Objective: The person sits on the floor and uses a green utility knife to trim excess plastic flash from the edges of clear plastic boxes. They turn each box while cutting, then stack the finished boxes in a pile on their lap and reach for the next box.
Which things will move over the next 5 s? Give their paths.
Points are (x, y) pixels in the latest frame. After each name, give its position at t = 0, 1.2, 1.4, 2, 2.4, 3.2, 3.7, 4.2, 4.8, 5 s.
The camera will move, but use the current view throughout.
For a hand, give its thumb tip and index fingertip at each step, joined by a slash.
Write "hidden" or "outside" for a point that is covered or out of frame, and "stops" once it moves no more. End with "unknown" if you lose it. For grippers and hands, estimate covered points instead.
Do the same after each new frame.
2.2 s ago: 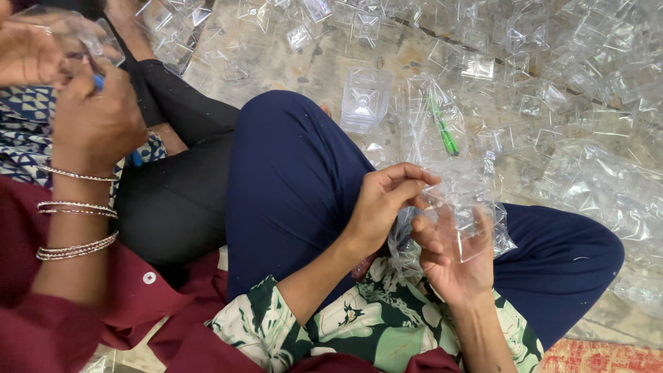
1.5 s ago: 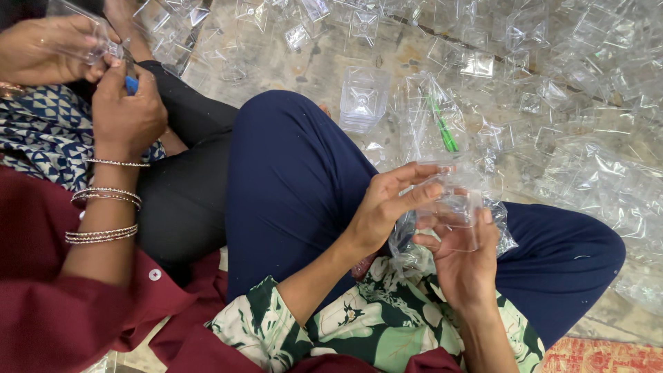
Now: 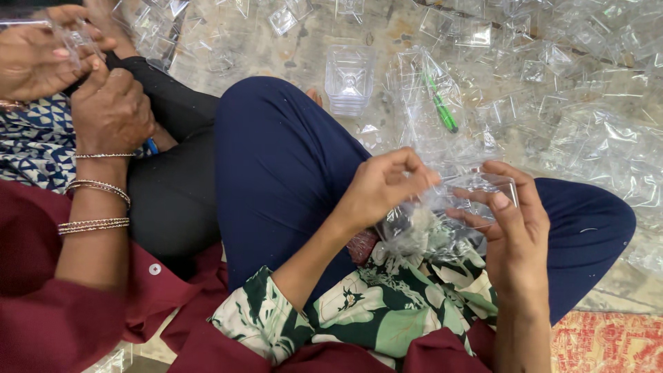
clear plastic box: (479, 203) (464, 202) (463, 202) (468, 204) (464, 212) (451, 202) (414, 203) (440, 207) (440, 184) (427, 182)
left hand: (432, 176)/(427, 179) (431, 189)/(451, 164) (439, 189)/(452, 162) (444, 192)/(460, 160) (428, 189)/(462, 164) (409, 164)/(433, 145) (371, 125)/(401, 115) (417, 154)/(428, 144) (399, 152)/(425, 155) (387, 144)/(412, 148)
right hand: (496, 195)/(491, 167) (483, 206)/(470, 184) (476, 205)/(465, 183) (472, 211)/(465, 187) (469, 216)/(467, 191) (456, 228)/(516, 175) (437, 264)/(439, 218) (458, 233)/(459, 193) (494, 95)/(483, 83) (442, 27)/(449, 8)

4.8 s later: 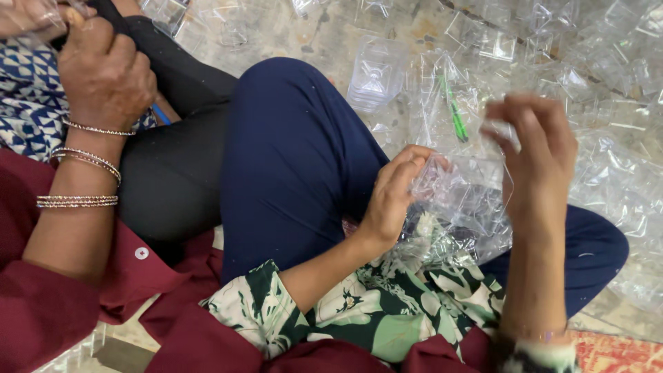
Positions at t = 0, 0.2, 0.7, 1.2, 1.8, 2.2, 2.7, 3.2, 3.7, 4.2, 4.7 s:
clear plastic box: (454, 195) (440, 191) (451, 214) (439, 223) (429, 264) (445, 263) (405, 196) outside (371, 174) (354, 195) (347, 204)
clear plastic box: hidden (499, 51) (490, 50) (503, 143) (479, 205) (502, 220) hidden hidden hidden hidden hidden
clear plastic box: hidden hidden hidden hidden hidden hidden outside outside outside (449, 5) (431, 41)
left hand: (416, 157)/(441, 163) (404, 147)/(428, 154) (418, 155)/(443, 177) (437, 158)/(447, 143) (465, 219)/(458, 145) (471, 210)/(464, 206) (408, 120)/(427, 113) outside (419, 53)/outside (365, 9)/(416, 34) (382, 29)/(436, 66)
right hand: (523, 111)/(511, 98) (471, 34)/(480, 15) (501, 47)/(508, 53) (518, 147)/(528, 120) (487, 179)/(496, 112) (496, 105)/(485, 78) (376, 4)/outside outside outside (495, 4)/outside (472, 23)/outside

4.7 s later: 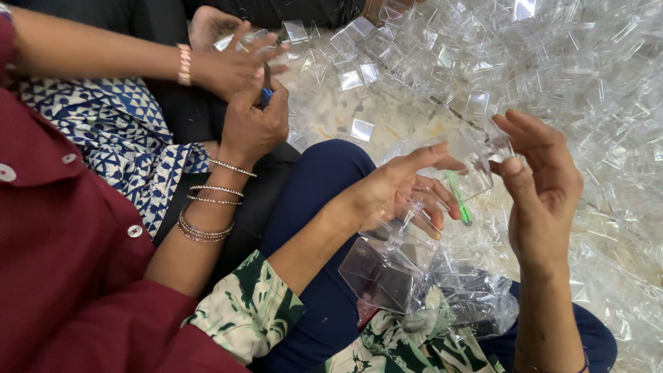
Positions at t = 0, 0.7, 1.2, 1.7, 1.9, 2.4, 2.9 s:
clear plastic box: (383, 271) (404, 243) (415, 255) (442, 287) (455, 286) (448, 251) (453, 243)
clear plastic box: (471, 161) (478, 164) (524, 230) (481, 267) (475, 276) (482, 263) (487, 254)
left hand: (434, 145)/(464, 172) (456, 175)/(449, 161) (448, 203)/(447, 163) (453, 239)/(451, 229) (452, 240)/(442, 233) (420, 210)/(437, 220) (420, 205)/(437, 208)
right hand: (504, 158)/(515, 117) (515, 186)/(542, 145) (530, 259)/(570, 233) (487, 281)/(504, 266) (525, 287)/(533, 273) (479, 320)/(480, 302) (547, 354)/(530, 355)

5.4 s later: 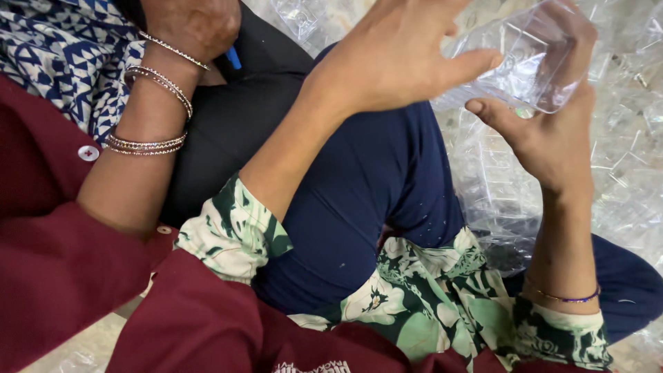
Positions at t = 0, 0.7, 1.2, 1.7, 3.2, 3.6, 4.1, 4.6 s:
stack of clear plastic boxes: (466, 88) (540, 30) (451, 234) (620, 185) outside outside (660, 172) (638, 178)
right hand: (467, 112)/(557, 25) (465, 105)/(513, 51) (450, 290)/(464, 190) (494, 246)/(574, 162) (559, 247)/(646, 159) (527, 243)/(602, 155) (507, 255)/(555, 174) (496, 250)/(524, 177)

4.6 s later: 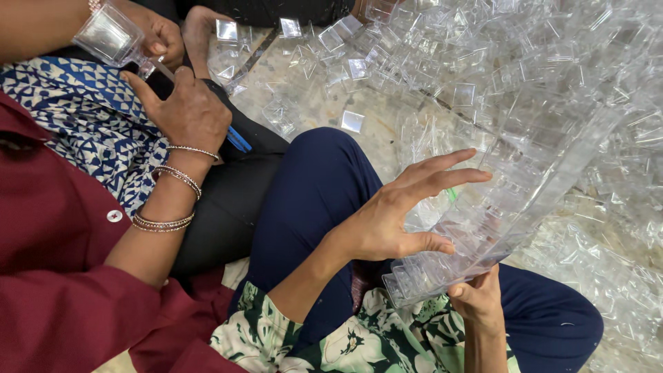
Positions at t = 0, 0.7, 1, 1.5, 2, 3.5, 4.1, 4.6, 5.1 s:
stack of clear plastic boxes: (508, 202) (499, 216) (539, 257) (589, 334) outside (478, 367) (467, 362) (460, 313) (471, 323)
clear plastic bag: (430, 150) (430, 150) (430, 150) (430, 150) (496, 237) (528, 345) (497, 320) (471, 327) (464, 318)
left hand: (452, 258)/(481, 177) (458, 261)/(478, 183) (443, 216)/(448, 173) (447, 266)/(472, 220) (502, 219)/(486, 214) outside outside outside outside
right hand: (454, 288)/(463, 228) (452, 294)/(463, 229) (489, 320)/(531, 254) (543, 372)/(579, 331) outside outside outside outside (541, 211)/(553, 206)

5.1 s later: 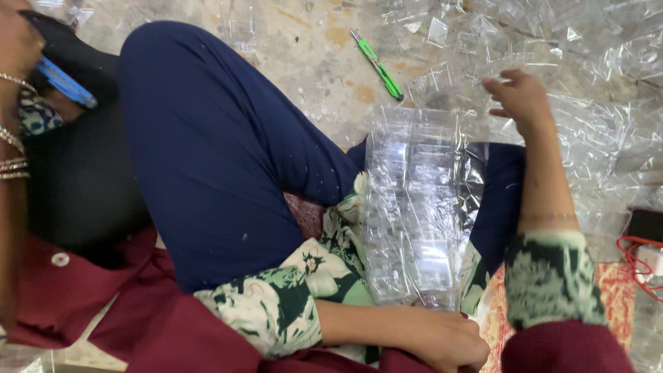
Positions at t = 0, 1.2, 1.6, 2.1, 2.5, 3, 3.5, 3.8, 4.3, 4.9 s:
clear plastic bag: (423, 207) (426, 214) (422, 242) (422, 242) (422, 242) (409, 219) (411, 208) (429, 213) (430, 205) (424, 211)
clear plastic box: hidden (548, 102) (535, 138) (505, 192) (508, 201) (598, 345) (461, 351) (472, 344) (504, 311) (449, 260)
left hand: outside/(463, 370) (465, 371)/outside (477, 213)/(491, 208) (429, 185)/(453, 164) (462, 241)/(457, 202) outside (453, 317)/(485, 317) (464, 352)/(507, 338) (463, 332)/(503, 334) (471, 357)/(516, 346)
right hand: (483, 73)/(497, 64) (557, 110)/(557, 81) (570, 160)/(572, 136) (522, 221)/(545, 199) (523, 234)/(573, 195) (619, 370)/(631, 304) outside/(467, 313) (485, 367)/(478, 288) (492, 315)/(502, 288) (461, 286)/(471, 273)

